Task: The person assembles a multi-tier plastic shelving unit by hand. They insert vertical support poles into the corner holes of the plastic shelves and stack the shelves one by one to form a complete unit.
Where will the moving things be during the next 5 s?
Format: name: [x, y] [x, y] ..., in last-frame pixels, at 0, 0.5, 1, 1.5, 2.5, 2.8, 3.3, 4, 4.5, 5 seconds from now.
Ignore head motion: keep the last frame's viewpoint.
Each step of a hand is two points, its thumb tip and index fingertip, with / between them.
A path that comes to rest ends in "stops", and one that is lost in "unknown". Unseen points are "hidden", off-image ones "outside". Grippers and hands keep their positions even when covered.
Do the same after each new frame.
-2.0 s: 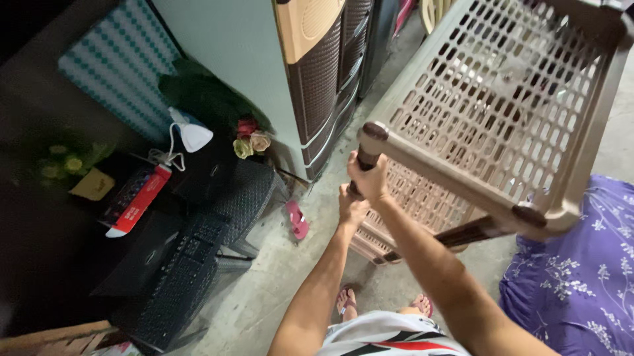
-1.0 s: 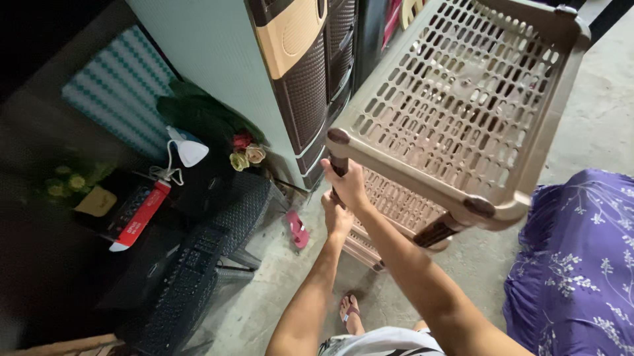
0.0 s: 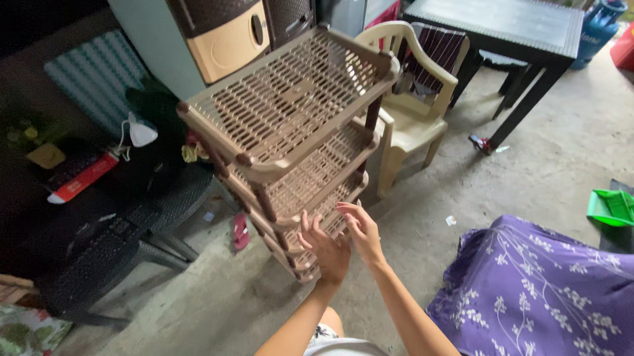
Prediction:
beige multi-tier plastic shelving unit: [292, 148] [292, 148] [262, 153] [271, 153] [272, 145] [276, 140] [279, 151] [274, 149] [278, 137] [267, 147]
left hand: [342, 230]/[318, 215] [377, 169]/[356, 148] [371, 146]/[337, 135] [354, 136]/[337, 135] [350, 144]/[337, 140] [354, 136]/[339, 131] [355, 142]/[341, 127] [353, 142]/[340, 138] [363, 129]/[361, 129] [318, 114]/[296, 109]
right hand: [347, 216]/[340, 209] [370, 147]/[370, 134] [351, 120]/[349, 103] [337, 115]/[332, 114] [339, 111]/[338, 110] [341, 112]/[341, 108] [366, 15]/[378, 27] [351, 38]/[361, 44] [312, 83]/[297, 72] [295, 92]/[291, 97]

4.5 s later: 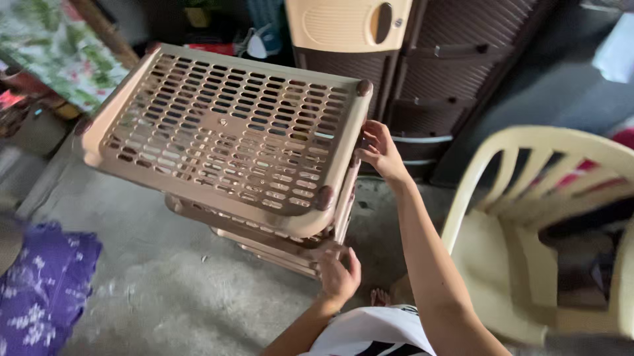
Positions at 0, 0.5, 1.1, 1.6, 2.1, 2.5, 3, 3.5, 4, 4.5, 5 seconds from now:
beige multi-tier plastic shelving unit: [236, 156] [249, 154] [254, 163] [243, 168] [242, 171] [268, 165] [284, 167] [301, 168] [237, 118] [229, 88] [233, 95]
left hand: [357, 253]/[347, 249] [368, 184]/[347, 156] [371, 177]/[362, 165] [360, 192]/[342, 167] [364, 188]/[338, 165] [390, 243]/[385, 211] [256, 233]/[259, 232] [247, 217]/[244, 212] [202, 175]/[198, 174] [182, 171]/[188, 176] [185, 159]/[191, 153]
right hand: [358, 152]/[364, 126] [355, 141]/[353, 142] [360, 143]/[359, 139] [418, 34]/[413, 44] [353, 45]/[357, 83] [409, 146]/[405, 146] [375, 248]/[380, 232] [372, 247]/[385, 245] [310, 186]/[316, 189] [258, 159]/[258, 160] [174, 159]/[187, 149]

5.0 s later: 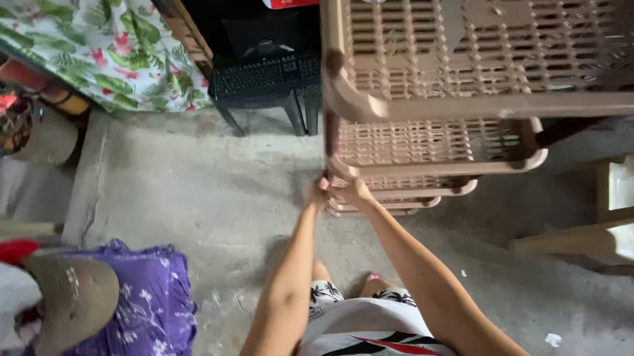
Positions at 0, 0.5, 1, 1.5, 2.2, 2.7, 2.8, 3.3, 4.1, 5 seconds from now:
beige multi-tier plastic shelving unit: [446, 99] [428, 114] [451, 135] [445, 118] [443, 111] [457, 109] [455, 110] [446, 127] [508, 134] [514, 122]
left hand: [330, 180]/[332, 170] [325, 179]/[326, 164] [333, 135]/[335, 129] [345, 115]/[345, 106] [351, 166]/[355, 167] [346, 158]/[335, 137] [351, 143]/[338, 111] [354, 88]/[331, 68] [565, 131]/[615, 95] [588, 134]/[626, 91]
right hand: [332, 187]/[338, 169] [334, 183]/[341, 171] [325, 153]/[327, 145] [338, 132]/[342, 104] [333, 193]/[332, 175] [352, 197]/[369, 164] [378, 175]/[406, 147] [494, 120]/[477, 120] [599, 123]/outside [617, 121]/outside

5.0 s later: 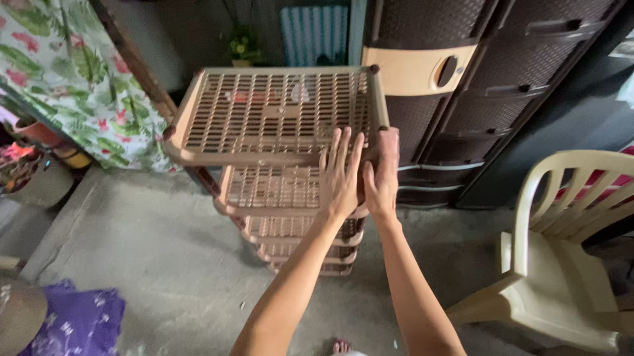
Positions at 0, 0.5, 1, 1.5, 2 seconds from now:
left hand: [360, 174]/[357, 142] [320, 224]/[323, 201] [318, 234]/[304, 204] [303, 243]/[279, 217] [293, 283]/[261, 256]
right hand: [373, 164]/[388, 139] [364, 204]/[375, 188] [362, 210]/[381, 192] [310, 231]/[323, 202] [303, 262]/[317, 222]

